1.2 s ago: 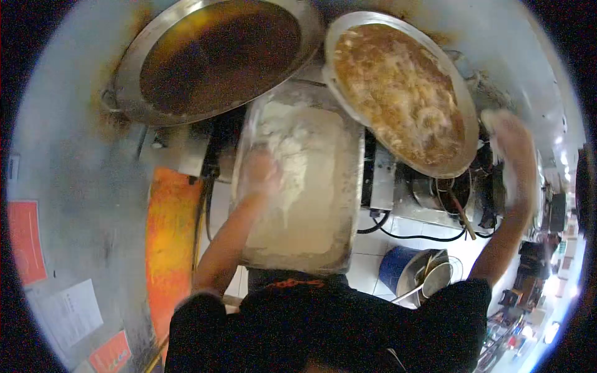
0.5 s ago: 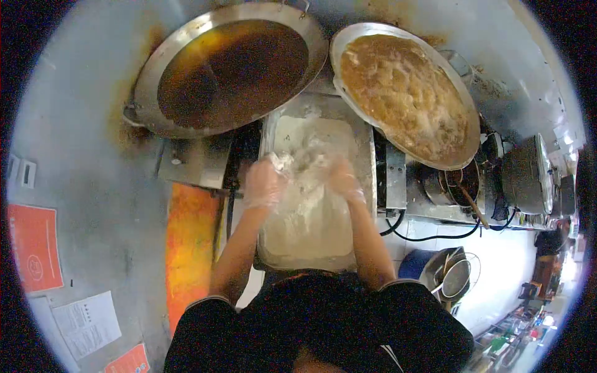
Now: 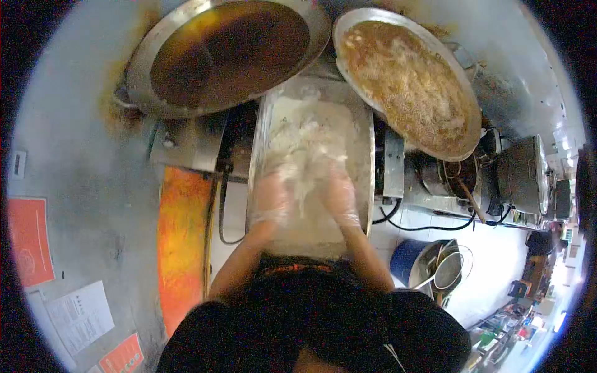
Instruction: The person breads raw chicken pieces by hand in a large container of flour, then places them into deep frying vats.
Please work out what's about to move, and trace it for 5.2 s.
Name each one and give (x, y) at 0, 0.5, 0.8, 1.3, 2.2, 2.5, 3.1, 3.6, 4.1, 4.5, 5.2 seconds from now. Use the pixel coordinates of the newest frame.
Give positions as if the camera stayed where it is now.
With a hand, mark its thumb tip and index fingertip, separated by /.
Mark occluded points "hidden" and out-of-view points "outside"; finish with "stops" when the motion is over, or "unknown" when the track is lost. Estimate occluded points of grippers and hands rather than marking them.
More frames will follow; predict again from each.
flour-coated chicken piece: (293, 170) (305, 188) (305, 200) (304, 205) (418, 43) hidden hidden hidden hidden hidden hidden
flour-coated chicken piece: hidden hidden hidden hidden hidden (290, 154) (293, 150) (306, 175) (309, 187) (329, 196) (457, 68)
left hand: (290, 175)/(286, 172) (307, 187)/(298, 175) (310, 201)/(305, 191) (274, 187)/(280, 184) (291, 172)/(272, 165) (291, 148)/(268, 150) (294, 164)/(278, 154) (308, 183)/(295, 171) (292, 188)/(281, 169) (292, 171)/(286, 158) (312, 177)/(305, 153)
right hand: (318, 180)/(324, 158) (310, 195)/(307, 179) (300, 200)/(299, 187) (316, 216)/(310, 196) (422, 35)/(419, 31) (466, 153)/(460, 136) (313, 161)/(310, 151) (318, 193)/(320, 178) (321, 189)/(317, 178) (350, 199)/(350, 187) (460, 70)/(459, 62)

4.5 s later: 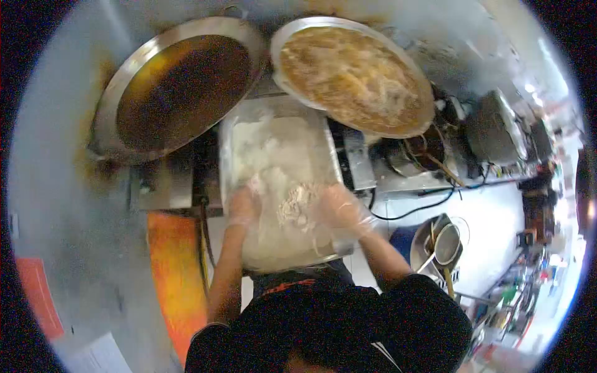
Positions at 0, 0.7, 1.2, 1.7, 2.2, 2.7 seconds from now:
flour-coated chicken piece: (298, 203) (396, 49) hidden hidden hidden hidden
flour-coated chicken piece: hidden (274, 178) (285, 181) (285, 198) (285, 182) (270, 190)
left hand: (261, 190)/(253, 180) (284, 191)/(271, 171) (297, 188)/(287, 168) (289, 247)/(289, 233) (258, 196)/(253, 189) (270, 208)/(267, 195)
right hand: (319, 201)/(316, 190) (398, 51)/(397, 43) (434, 75)/(428, 59) (271, 201)/(275, 185) (285, 186)/(287, 179) (295, 186)/(295, 173)

